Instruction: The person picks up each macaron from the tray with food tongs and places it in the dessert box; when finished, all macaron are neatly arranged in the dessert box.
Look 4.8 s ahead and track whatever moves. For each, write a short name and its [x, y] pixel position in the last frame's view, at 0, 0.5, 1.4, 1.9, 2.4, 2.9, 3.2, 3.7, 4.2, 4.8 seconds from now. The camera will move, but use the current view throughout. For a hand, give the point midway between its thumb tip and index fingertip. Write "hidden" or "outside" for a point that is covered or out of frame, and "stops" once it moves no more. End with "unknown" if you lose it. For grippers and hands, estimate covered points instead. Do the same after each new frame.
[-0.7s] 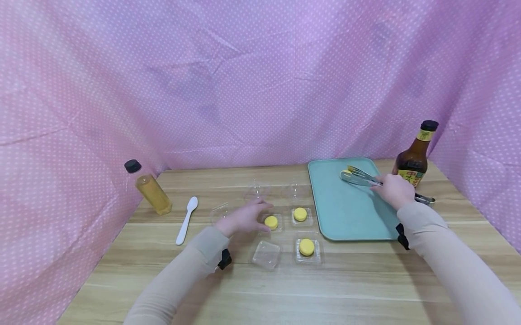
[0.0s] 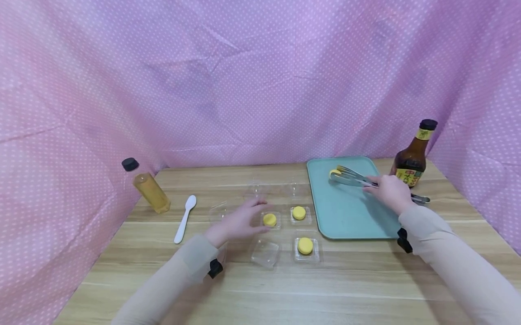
metal food tongs: [376, 185] [372, 188] [362, 200] [349, 211] [332, 231] [319, 243] [317, 244] [315, 242] [316, 241] [328, 238]
yellow macaron: [335, 172] [331, 177] [313, 191] [296, 208] [281, 233] [271, 251] [269, 251] [267, 250] [267, 253] [269, 255]
left hand: [269, 219] [264, 240] [261, 250] stops
right hand: [365, 184] [363, 187] [349, 199] [335, 213] [320, 233] [309, 248] [306, 247] [302, 247] [304, 246] [316, 240]

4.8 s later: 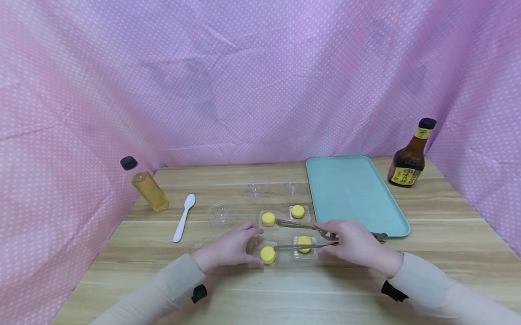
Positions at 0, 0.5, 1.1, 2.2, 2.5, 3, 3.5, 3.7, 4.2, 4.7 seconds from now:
metal food tongs: [327, 237] [352, 218] [411, 221] [438, 227] stops
left hand: [262, 251] [262, 251] [261, 251] [261, 250] [262, 249] [261, 243] [242, 241] [230, 247] [219, 260] [216, 258]
right hand: [315, 239] [349, 220] [404, 211] [432, 218] [436, 220] [438, 215] [411, 206] [393, 209] [356, 220] [339, 227]

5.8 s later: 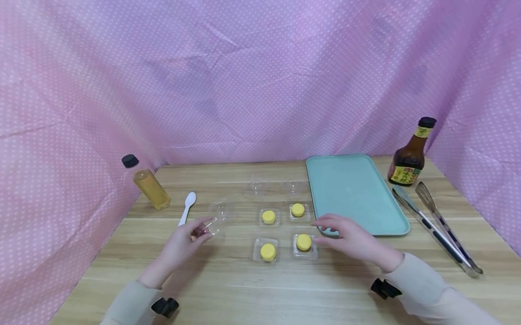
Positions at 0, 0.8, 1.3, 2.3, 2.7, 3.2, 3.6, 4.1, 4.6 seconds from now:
clear plastic dome lid: [210, 227] [245, 219] [269, 226] [291, 236] [298, 238] [303, 240] stops
left hand: [209, 230] [247, 219] [268, 220] [283, 234] [287, 237] [293, 242] stops
right hand: [311, 233] [297, 230] [289, 234] [296, 235] [301, 239] [306, 243] stops

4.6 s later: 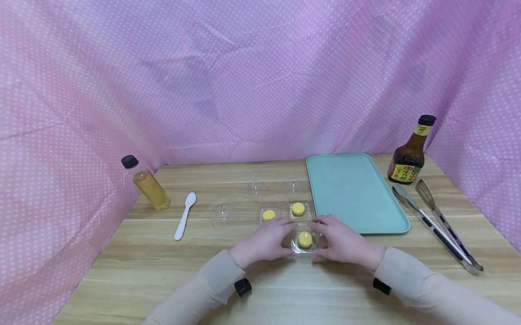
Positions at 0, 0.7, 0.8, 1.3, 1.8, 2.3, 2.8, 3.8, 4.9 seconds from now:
left hand: [296, 241] [297, 241] [297, 241] [297, 243] [295, 240] [287, 241] [267, 235] [221, 219] [218, 219]
right hand: [310, 244] [311, 243] [311, 243] [310, 244] [309, 243] [308, 243] [308, 238] [305, 239] [294, 237]

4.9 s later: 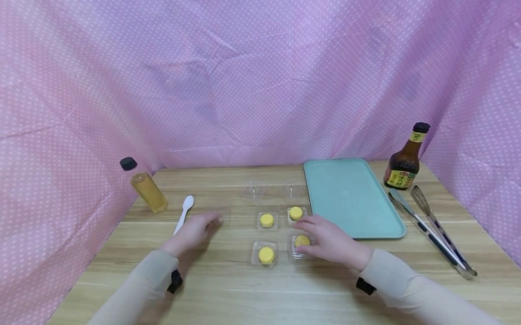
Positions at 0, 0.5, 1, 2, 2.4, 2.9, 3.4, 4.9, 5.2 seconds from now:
clear plastic dome lid: [219, 217] [219, 214] [223, 205] [258, 219] [274, 231] [284, 221] [294, 213] stops
left hand: [217, 222] [216, 213] [225, 207] [260, 216] [268, 218] [279, 220] [287, 215] [291, 213] [291, 214]
right hand: [293, 240] [293, 238] [290, 237] [276, 232] [279, 232] [290, 229] [299, 216] [301, 212] [302, 212]

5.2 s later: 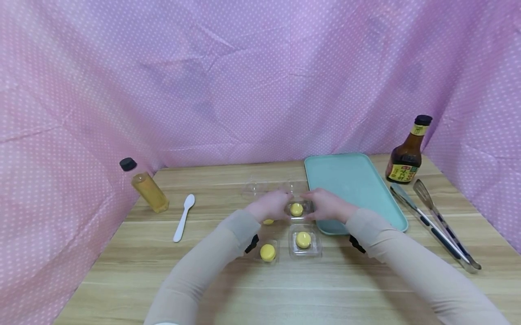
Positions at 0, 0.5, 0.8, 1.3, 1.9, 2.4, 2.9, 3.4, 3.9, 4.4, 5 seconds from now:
left hand: [291, 212] [290, 216] [291, 215] [290, 210] [277, 204] [260, 203] [249, 197] [252, 200] [253, 202] [254, 200] [246, 191]
right hand: [302, 209] [301, 210] [301, 210] [301, 209] [301, 209] [300, 207] [301, 205] [297, 210] [290, 214] stops

